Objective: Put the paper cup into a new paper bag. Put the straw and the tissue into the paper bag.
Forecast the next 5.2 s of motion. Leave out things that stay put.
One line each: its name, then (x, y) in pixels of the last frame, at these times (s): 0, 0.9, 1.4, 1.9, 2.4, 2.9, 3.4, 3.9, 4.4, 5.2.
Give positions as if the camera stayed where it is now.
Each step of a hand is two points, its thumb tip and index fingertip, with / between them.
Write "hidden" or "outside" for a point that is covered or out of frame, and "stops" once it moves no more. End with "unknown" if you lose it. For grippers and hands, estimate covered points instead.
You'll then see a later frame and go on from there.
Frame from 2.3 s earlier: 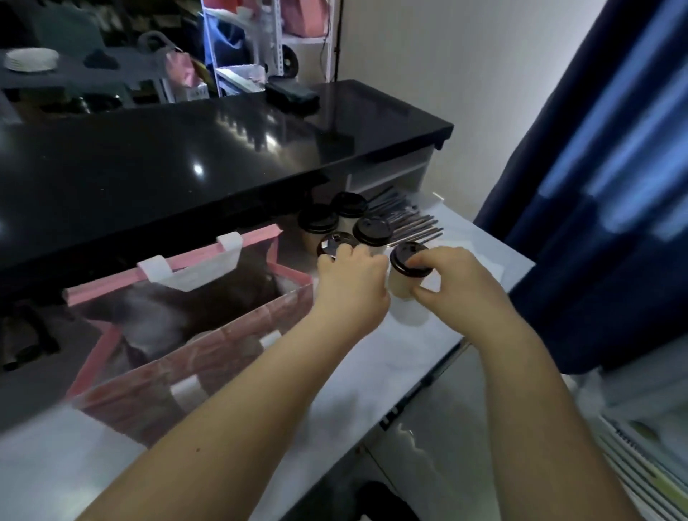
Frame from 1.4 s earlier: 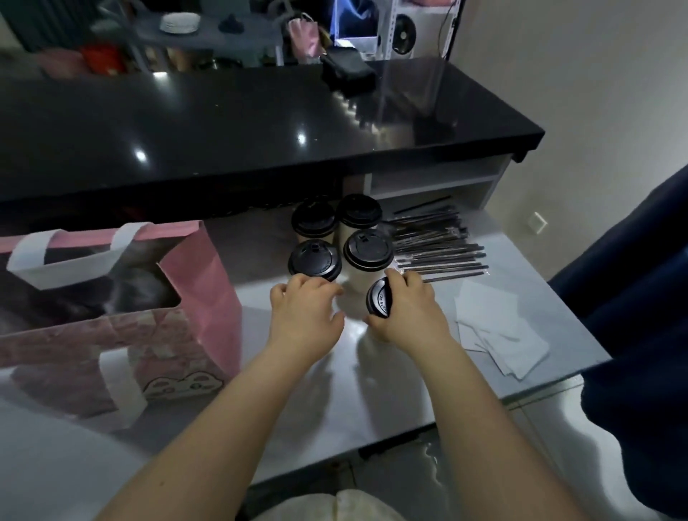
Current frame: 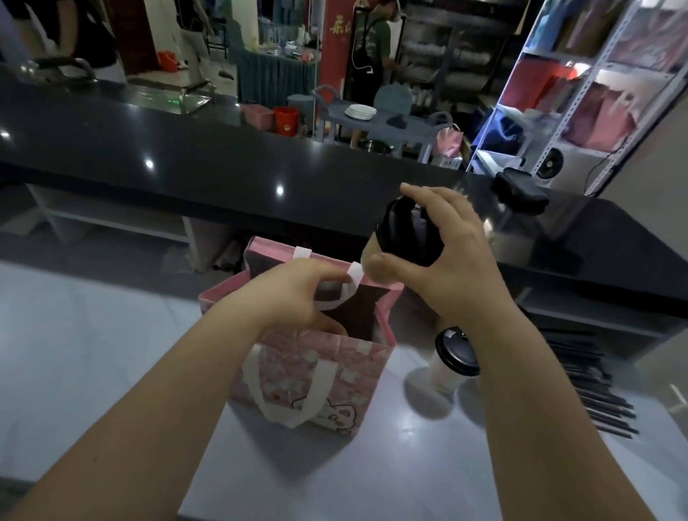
paper cup with black lid: (400, 240) (351, 340) (347, 339) (339, 350) (341, 345) stops
pink cat-print bag with white handles: (306, 349) (328, 358) (333, 352) (331, 355) (332, 357) (323, 362) stops
left hand: (346, 331)/(358, 272) (314, 382)/(336, 276) (303, 381)/(323, 271) (304, 387)/(323, 276) (305, 389)/(324, 273) (347, 286)/(353, 263) (498, 383)/(504, 362) (504, 468)/(511, 451) (562, 441)/(557, 417) (558, 394)/(554, 366)
right hand: (375, 259)/(403, 185) (336, 370)/(343, 308) (334, 360)/(350, 309) (318, 363)/(339, 313) (317, 357)/(342, 318) (361, 306)/(364, 285) (508, 406)/(519, 377) outside/(558, 502) (606, 466)/(601, 439) (560, 371)/(558, 352)

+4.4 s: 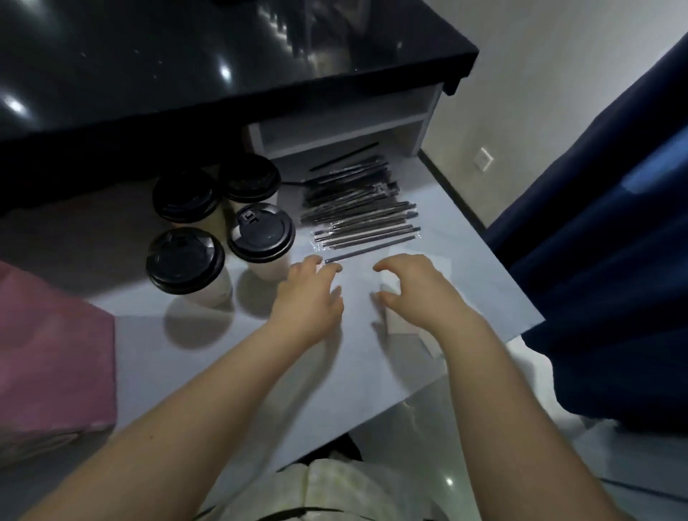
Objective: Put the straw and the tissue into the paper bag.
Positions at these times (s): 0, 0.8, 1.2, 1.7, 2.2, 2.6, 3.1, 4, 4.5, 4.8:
pink cat-print bag with white handles: (52, 360) (52, 360) (52, 360) (52, 360) (52, 360) (52, 360) (52, 360) (34, 356) (39, 353) (45, 355)
bunch of wrapped black straws: hidden (334, 196) (344, 200) (346, 203) (345, 167) (183, 118) outside outside hidden hidden
left hand: (339, 289)/(336, 264) (339, 235)/(331, 206) (340, 234)/(331, 204) (341, 229)/(334, 197) (318, 197)/(313, 156) (103, 172)/(74, 104) outside outside outside outside
right hand: (378, 290)/(374, 264) (347, 205)/(343, 183) (364, 195)/(359, 193) (360, 199)/(357, 198) (355, 181)/(361, 176) (223, 146)/(247, 137) outside outside unknown

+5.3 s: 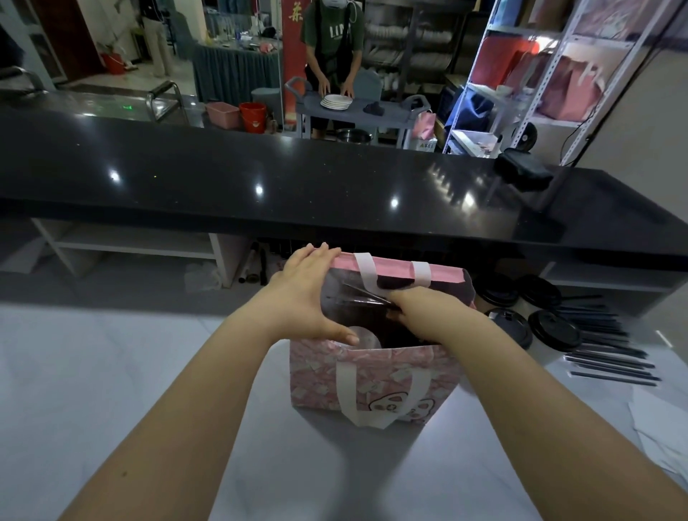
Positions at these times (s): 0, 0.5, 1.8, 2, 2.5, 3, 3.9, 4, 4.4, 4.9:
pink cat-print bag with white handles: (376, 349) (359, 355) (359, 355) (359, 355) (359, 355) (359, 355) (359, 355) (359, 355) (359, 355) (365, 354)
white tissue: (660, 414) (660, 414) (660, 414) (660, 414) (670, 421) (656, 413) (542, 281) (519, 277) (424, 268) (388, 301)
left hand: (357, 341)/(338, 244) (386, 286)/(384, 245) (653, 443)/(641, 429) (655, 438)/(642, 426) (665, 430)/(650, 416) (655, 432)/(647, 418) (511, 279)/(500, 247) (476, 275)/(467, 241) (379, 292)/(372, 265) (375, 323)/(352, 258)
right hand: (389, 311)/(388, 308) (417, 302)/(408, 282) outside outside/(687, 444) outside outside (589, 254)/(586, 254) (560, 244)/(558, 244) (449, 223)/(446, 224) (402, 264)/(397, 266)

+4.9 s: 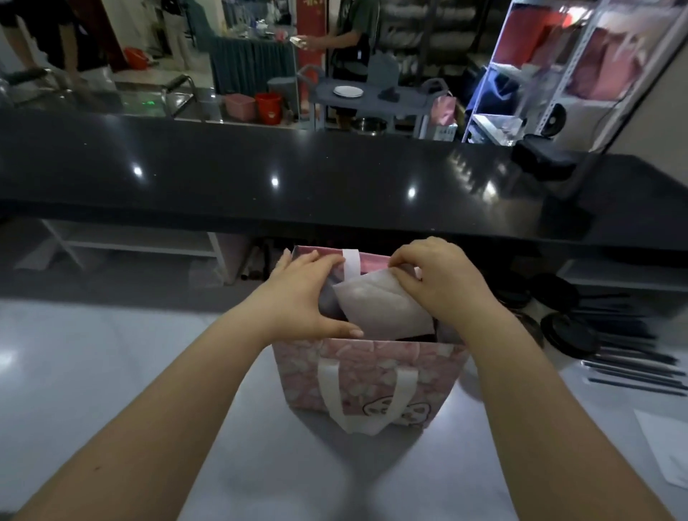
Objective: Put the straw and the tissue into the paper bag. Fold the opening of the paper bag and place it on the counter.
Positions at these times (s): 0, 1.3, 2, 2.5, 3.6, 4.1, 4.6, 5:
pink cat-print bag with white handles: (365, 354) (379, 351) (368, 362) (369, 352) (366, 363) (368, 362) (368, 363) (365, 370)
left hand: (361, 331)/(344, 259) (301, 352)/(302, 340) (287, 414)/(286, 400) (293, 418)/(288, 401) (299, 347)/(296, 325) (308, 343)/(305, 329) (315, 340)/(310, 324) (299, 345)/(298, 329)
right hand: (394, 268)/(389, 269) (437, 361)/(436, 348) (425, 418)/(431, 400) (414, 421)/(423, 404) (435, 355)/(430, 349) (434, 339)/(431, 343) (435, 332)/(434, 321) (442, 340)/(440, 329)

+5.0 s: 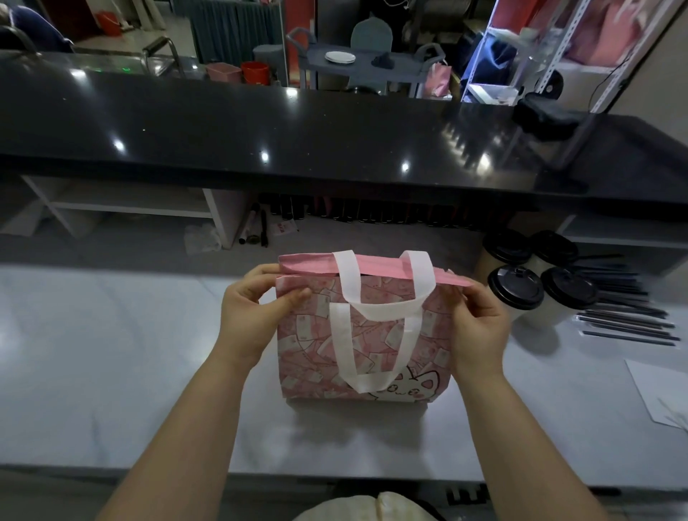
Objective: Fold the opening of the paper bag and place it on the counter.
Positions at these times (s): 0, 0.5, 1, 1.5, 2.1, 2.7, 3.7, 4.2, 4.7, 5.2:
left hand: (307, 290)/(305, 275) (316, 290)/(300, 253) (309, 285)/(308, 272) (310, 287)/(308, 278) (312, 290)/(314, 285) (315, 288)/(315, 283) (307, 278)/(308, 275) (305, 269)/(308, 256) (303, 271)/(295, 254) (281, 283)/(292, 277)
right hand: (447, 287)/(446, 276) (442, 293)/(461, 269) (429, 264)/(427, 264) (422, 269)/(422, 251) (375, 254)/(377, 258) (368, 241)/(368, 244) (434, 300)/(432, 283) (448, 295)/(442, 274) (441, 286)/(464, 285) (452, 294)/(442, 289)

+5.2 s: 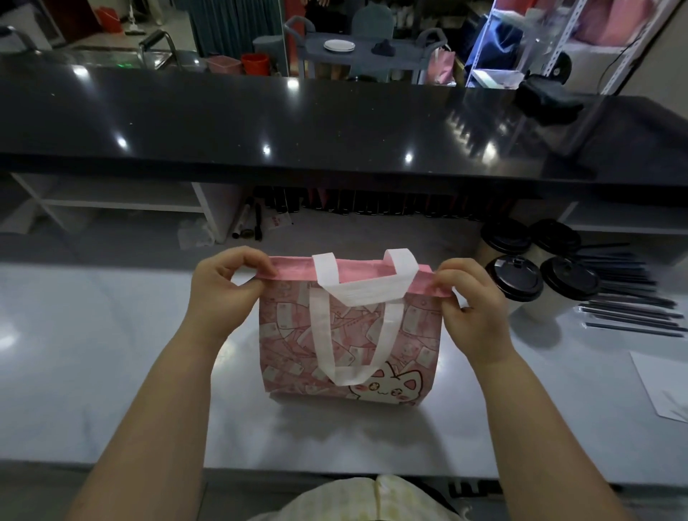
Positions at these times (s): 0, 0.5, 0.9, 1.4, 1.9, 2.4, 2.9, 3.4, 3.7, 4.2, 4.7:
pink cat-print bag with white handles: (349, 333) (352, 335) (353, 329) (358, 334) (356, 332) (350, 304) (348, 294) (346, 294) (345, 289) (286, 284) outside
left hand: (266, 277)/(275, 271) (293, 273)/(276, 264) (271, 272)/(276, 267) (334, 269)/(347, 265) (301, 281)/(313, 261) (271, 240)/(281, 233) (289, 316)/(285, 301) (284, 340)/(281, 336) (281, 337)/(279, 331) (209, 339)/(205, 334) outside
right hand: (444, 286)/(433, 280) (425, 290)/(435, 270) (442, 275)/(439, 273) (399, 272)/(399, 277) (421, 273)/(411, 271) (436, 250)/(421, 244) (409, 316)/(412, 303) (401, 339)/(407, 332) (402, 339)/(407, 333) (360, 304)/(361, 297) (145, 435)/(133, 435)

